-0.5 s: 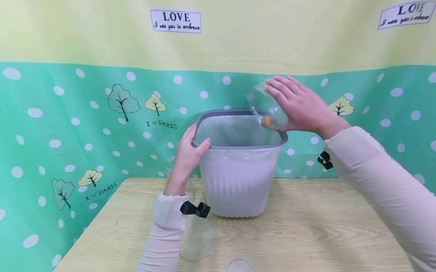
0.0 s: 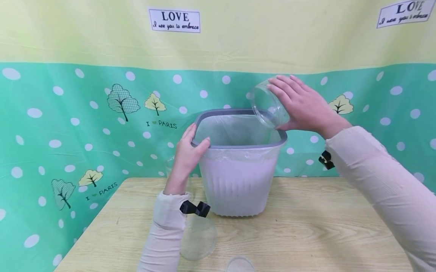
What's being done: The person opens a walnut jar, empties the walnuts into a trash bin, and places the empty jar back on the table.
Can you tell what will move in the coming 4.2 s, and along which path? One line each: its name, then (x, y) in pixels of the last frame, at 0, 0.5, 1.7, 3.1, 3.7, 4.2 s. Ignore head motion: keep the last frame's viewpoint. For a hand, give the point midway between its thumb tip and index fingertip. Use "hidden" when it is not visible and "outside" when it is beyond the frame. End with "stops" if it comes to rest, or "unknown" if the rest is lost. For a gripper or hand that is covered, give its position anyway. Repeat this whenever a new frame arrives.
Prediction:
clear plastic jar: (272, 104) (277, 103) (292, 99) (320, 153) (318, 186) (311, 207)
right hand: (272, 108) (277, 107) (295, 100) (326, 152) (324, 186) (317, 206)

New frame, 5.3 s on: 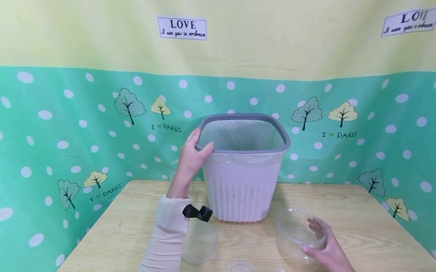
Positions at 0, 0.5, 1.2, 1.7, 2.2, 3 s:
clear plastic jar: (300, 235) (298, 235) (294, 236) (293, 237) (291, 236) hidden
right hand: (308, 232) (305, 233) (300, 237) stops

